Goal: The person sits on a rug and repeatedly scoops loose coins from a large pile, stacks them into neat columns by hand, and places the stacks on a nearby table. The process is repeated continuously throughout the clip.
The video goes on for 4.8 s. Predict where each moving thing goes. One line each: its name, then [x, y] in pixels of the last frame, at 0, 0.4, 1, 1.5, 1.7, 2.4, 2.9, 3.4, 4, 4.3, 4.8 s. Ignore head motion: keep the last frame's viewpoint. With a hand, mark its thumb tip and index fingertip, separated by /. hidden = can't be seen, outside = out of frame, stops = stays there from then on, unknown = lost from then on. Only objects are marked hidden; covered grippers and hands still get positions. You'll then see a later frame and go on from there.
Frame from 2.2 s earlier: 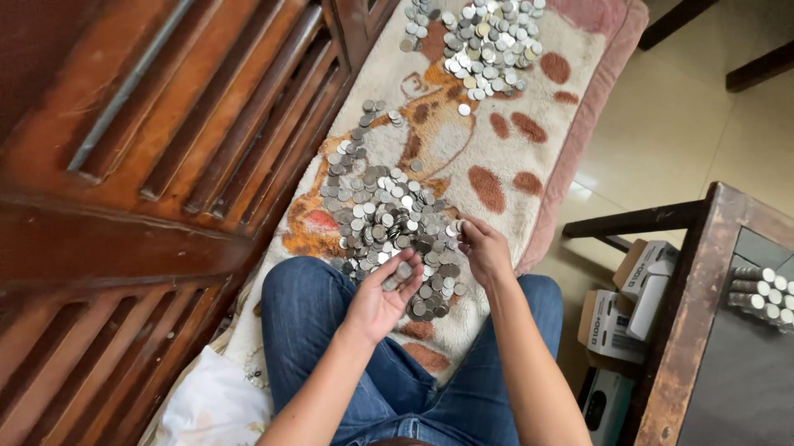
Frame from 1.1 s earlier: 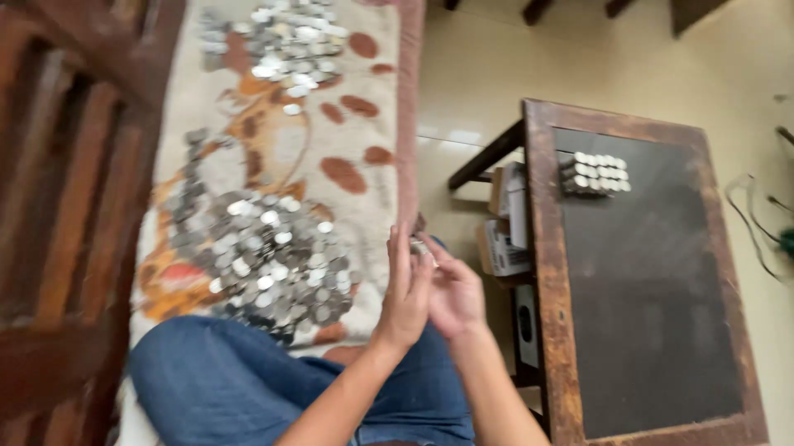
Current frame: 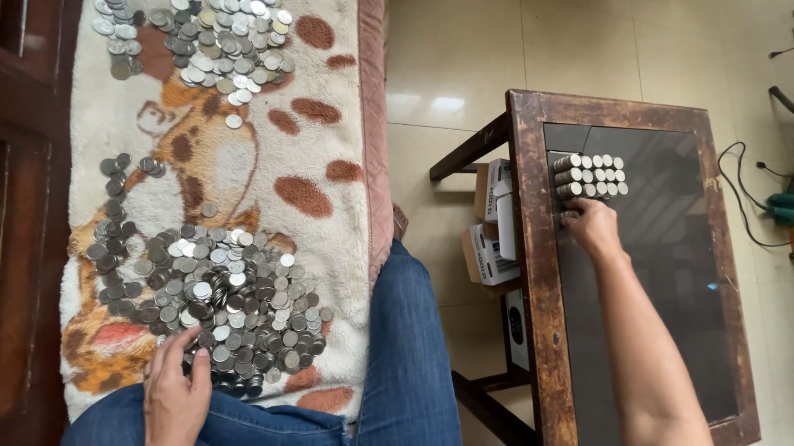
stack of silver coins: hidden hidden hidden hidden hidden hidden [224, 327] [223, 345] [236, 357] [226, 376] [258, 380]
left hand: [202, 354]/[196, 329] [205, 355]/[203, 334] [205, 358]/[202, 335] [199, 353]/[192, 329] [186, 338]/[169, 315] [176, 298]/[168, 274] [203, 313]/[216, 307] [215, 332]/[222, 332] [226, 344]/[239, 331] [213, 354]/[230, 348] [243, 355]/[256, 348]
right hand: [564, 220]/[567, 204] [567, 224]/[573, 207] [557, 218]/[569, 214] [564, 213]/[569, 210] [505, 223]/[508, 215] [251, 282]/[244, 269] [230, 351]/[192, 340] [258, 288]/[252, 281] [286, 280]/[283, 293] [288, 292]/[284, 293] [297, 334]/[283, 321]

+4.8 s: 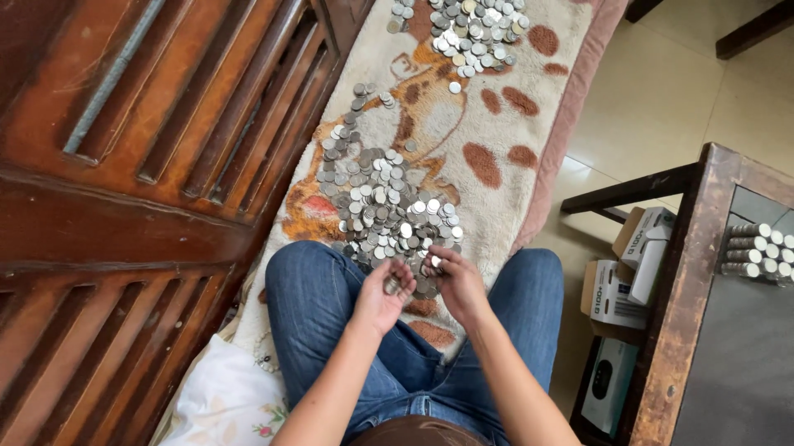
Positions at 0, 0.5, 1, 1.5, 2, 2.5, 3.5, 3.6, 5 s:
stack of silver coins: [393, 284] [387, 286] [377, 269] [380, 252] [377, 245] [384, 240] [401, 252] [400, 253] [408, 254]
left hand: [390, 260]/[402, 259] [392, 263]/[398, 258] [376, 253]/[385, 248] [376, 237]/[391, 223] [373, 235]/[385, 214] [360, 227]/[393, 207] [399, 234]/[411, 222] [401, 237]/[411, 223] [395, 222]/[422, 235]
right hand: [439, 262]/[429, 248] [412, 279]/[392, 267] [420, 216]/[420, 215] [436, 230]/[427, 216] [474, 107]/[468, 110] [415, 239]/[412, 228] [460, 209]/[444, 201] [456, 215]/[437, 205] [420, 258]/[425, 233]

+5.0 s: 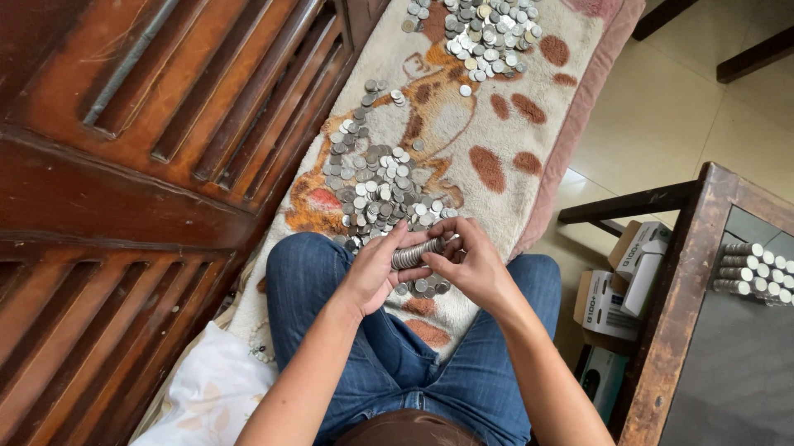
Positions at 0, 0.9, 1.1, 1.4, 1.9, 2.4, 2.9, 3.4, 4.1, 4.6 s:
stack of silver coins: [416, 254] [416, 252] [417, 252] [418, 253] [419, 250] [421, 247] [422, 247] [417, 252] [745, 321] [748, 293]
left hand: [405, 221]/[430, 236] [407, 219]/[434, 233] [406, 219]/[432, 233] [406, 220]/[431, 232] [406, 218]/[432, 231] [401, 216]/[431, 229] [405, 216]/[436, 227] [410, 237]/[426, 233] [436, 232]/[443, 224] [367, 232]/[372, 223]
right hand: [427, 258]/[433, 234] [416, 263]/[433, 234] [416, 260]/[434, 233] [410, 264]/[433, 234] [413, 261]/[434, 230] [409, 260]/[435, 227] [405, 261]/[434, 226] [411, 261]/[422, 232] [720, 316]/[727, 309] [724, 306]/[726, 299]

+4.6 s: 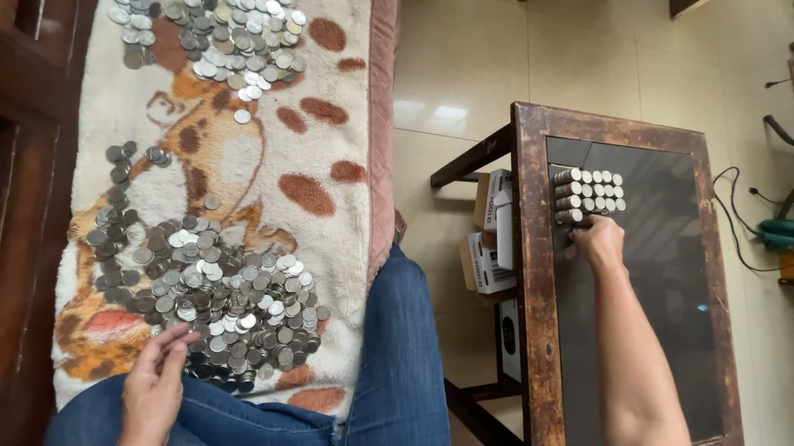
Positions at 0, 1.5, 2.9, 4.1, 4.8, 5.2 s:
stack of silver coins: hidden hidden [198, 333] [251, 329] [238, 359] [224, 366]
left hand: [181, 345]/[186, 328] [210, 305]/[182, 277] [184, 311]/[196, 288] [231, 304]/[246, 285] [229, 329]/[238, 326] [218, 335]/[226, 338]
right hand: [575, 235]/[575, 226] [278, 306]/[288, 240] [295, 260]/[269, 248] [278, 281]/[263, 262] [230, 386]/[223, 370] [222, 371]/[216, 370]

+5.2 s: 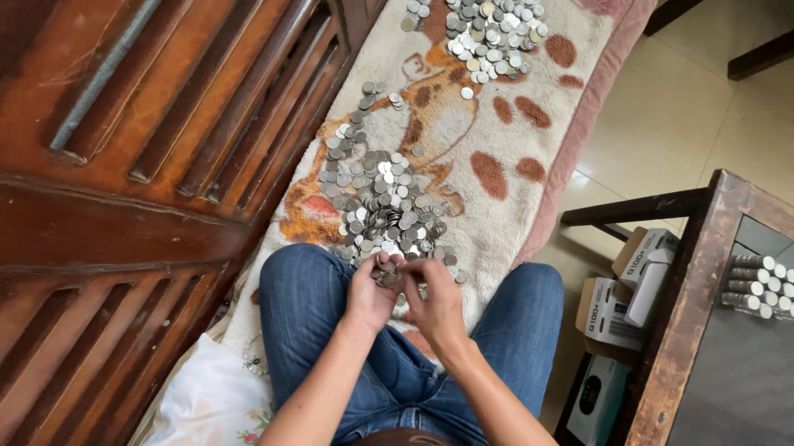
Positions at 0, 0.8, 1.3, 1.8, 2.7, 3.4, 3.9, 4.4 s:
stack of silver coins: [388, 275] [371, 271] [395, 297] [404, 287] [410, 255] [377, 254] [398, 257] [420, 267]
left hand: [380, 252]/[386, 257] [370, 248]/[379, 256] [403, 273]/[413, 278] [403, 263]/[426, 260] [408, 232]/[426, 222] [376, 236]/[390, 233] [397, 241]/[411, 228] [422, 247]/[434, 244]
right hand: [401, 274]/[400, 271] [458, 124]/[464, 118] [403, 288]/[399, 281] [410, 299]/[408, 291] [428, 247]/[425, 241] [431, 267]/[433, 258] [439, 246]/[430, 235] [432, 269]/[429, 239]

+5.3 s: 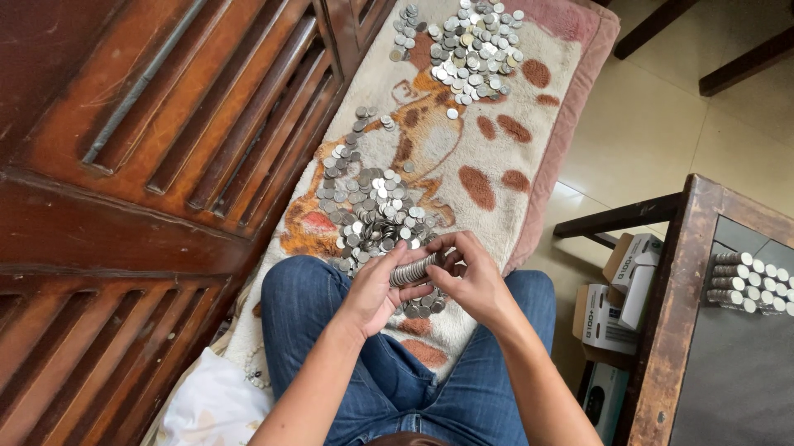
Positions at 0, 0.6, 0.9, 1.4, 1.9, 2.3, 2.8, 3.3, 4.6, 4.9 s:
stack of silver coins: [414, 269] [416, 268] [417, 266] [417, 265] [418, 263] [420, 261] [422, 261] [415, 257] [749, 324] [743, 320]
left hand: [404, 240]/[429, 251] [405, 238]/[431, 249] [408, 239]/[432, 248] [403, 240]/[429, 248] [403, 237]/[428, 244] [407, 235]/[434, 242] [406, 233]/[435, 241] [403, 231]/[428, 228] [361, 263]/[367, 258] [358, 264]/[365, 260]
right hand: [426, 270]/[431, 248] [424, 272]/[432, 248] [423, 272]/[432, 246] [414, 277]/[432, 247] [407, 277]/[429, 242] [410, 279]/[433, 243] [407, 278]/[434, 243] [396, 278]/[430, 227] [740, 324]/[743, 317] [735, 324]/[739, 309]

